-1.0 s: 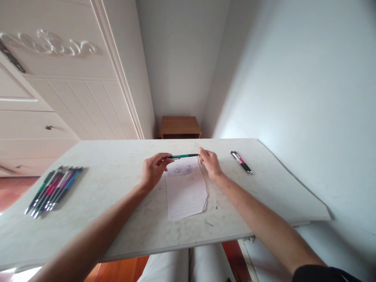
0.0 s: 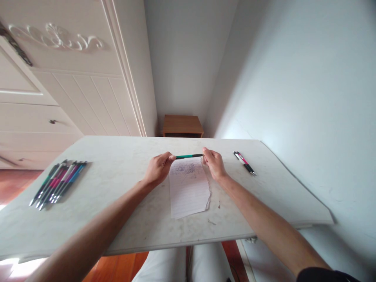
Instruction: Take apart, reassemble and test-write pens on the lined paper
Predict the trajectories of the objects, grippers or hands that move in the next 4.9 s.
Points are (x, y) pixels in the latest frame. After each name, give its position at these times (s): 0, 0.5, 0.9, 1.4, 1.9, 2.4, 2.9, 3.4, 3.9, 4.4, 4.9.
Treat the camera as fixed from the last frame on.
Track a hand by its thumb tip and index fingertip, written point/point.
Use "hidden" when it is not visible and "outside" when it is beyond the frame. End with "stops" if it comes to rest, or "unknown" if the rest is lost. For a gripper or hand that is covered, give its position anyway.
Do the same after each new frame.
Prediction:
left hand: (174, 155)/(169, 166) (173, 153)/(168, 167) (173, 151)/(172, 167) (176, 153)/(174, 163) (179, 158)/(174, 150) (173, 153)/(173, 157) (175, 153)/(174, 162) (180, 159)/(175, 150) (174, 154)/(175, 158) (171, 152)/(174, 153) (173, 155)/(177, 154)
right hand: (204, 147)/(209, 161) (204, 148)/(208, 162) (204, 148)/(207, 162) (207, 146)/(209, 160) (208, 145)/(209, 159) (207, 145)/(208, 159) (206, 145)/(207, 158) (205, 146)/(206, 158) (203, 147)/(204, 157) (205, 149)/(206, 149) (209, 157)/(203, 155)

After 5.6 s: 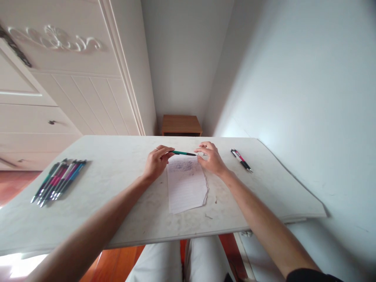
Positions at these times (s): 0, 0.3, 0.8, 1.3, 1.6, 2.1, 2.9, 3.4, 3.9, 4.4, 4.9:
black pen grip section: (192, 154) (192, 155) (192, 154) (192, 154) (193, 155) (193, 155) (193, 155) (185, 151) (195, 158) stops
left hand: (172, 153)/(175, 151) (172, 153)/(175, 151) (172, 153)/(175, 152) (172, 153)/(174, 151) (172, 152)/(173, 156) (173, 152)/(172, 157) (171, 152)/(172, 156) (165, 149)/(165, 155) (173, 152)/(172, 159) (179, 157)/(177, 153) (178, 156)/(177, 155)
right hand: (199, 156)/(194, 153) (197, 157)/(195, 156) (197, 155)/(195, 157) (198, 155)/(197, 157) (199, 155)/(198, 158) (199, 156)/(199, 158) (199, 156)/(200, 158) (207, 152)/(203, 152) (191, 160)/(188, 157) (191, 158)/(188, 158) (192, 160)/(188, 160)

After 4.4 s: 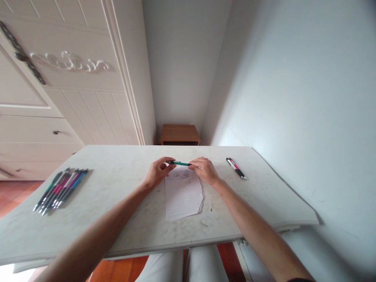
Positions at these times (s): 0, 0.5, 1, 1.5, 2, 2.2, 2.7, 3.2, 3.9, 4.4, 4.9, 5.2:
left hand: (177, 165)/(175, 161) (175, 165)/(175, 164) (175, 165)/(175, 166) (175, 163)/(172, 172) (176, 165)/(175, 161) (173, 162)/(171, 156) (172, 160)/(169, 164) (171, 158)/(169, 168) (173, 160)/(168, 173) (177, 166)/(176, 166) stops

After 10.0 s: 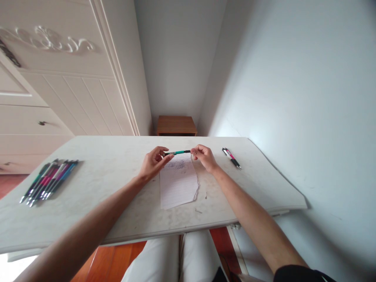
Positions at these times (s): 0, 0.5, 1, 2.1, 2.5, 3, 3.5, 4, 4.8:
green pen barrel: (176, 153) (174, 152) (173, 150) (167, 155) (166, 156) (166, 150) (163, 154) stops
left hand: (172, 156)/(169, 153) (167, 151)/(165, 160) (168, 153)/(166, 151) (159, 153)/(166, 152) (157, 153)/(165, 153) (160, 152)/(162, 150) (154, 155)/(159, 153) (163, 153)/(164, 149) (169, 156)/(170, 158)

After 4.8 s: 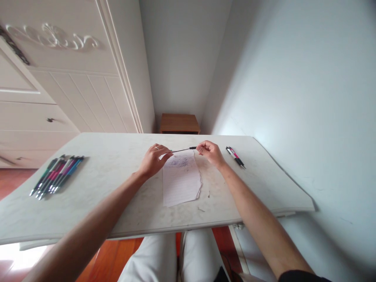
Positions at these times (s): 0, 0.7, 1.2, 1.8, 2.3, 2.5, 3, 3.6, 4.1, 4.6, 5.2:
right hand: (197, 147)/(199, 149) (202, 145)/(202, 144) (202, 147)/(199, 146) (200, 147)/(199, 145) (198, 149)/(197, 146) (196, 150)/(195, 147) (198, 148)/(195, 149) (202, 147)/(199, 146) (203, 150)/(199, 150) (196, 149)/(193, 146) (195, 153)/(192, 153)

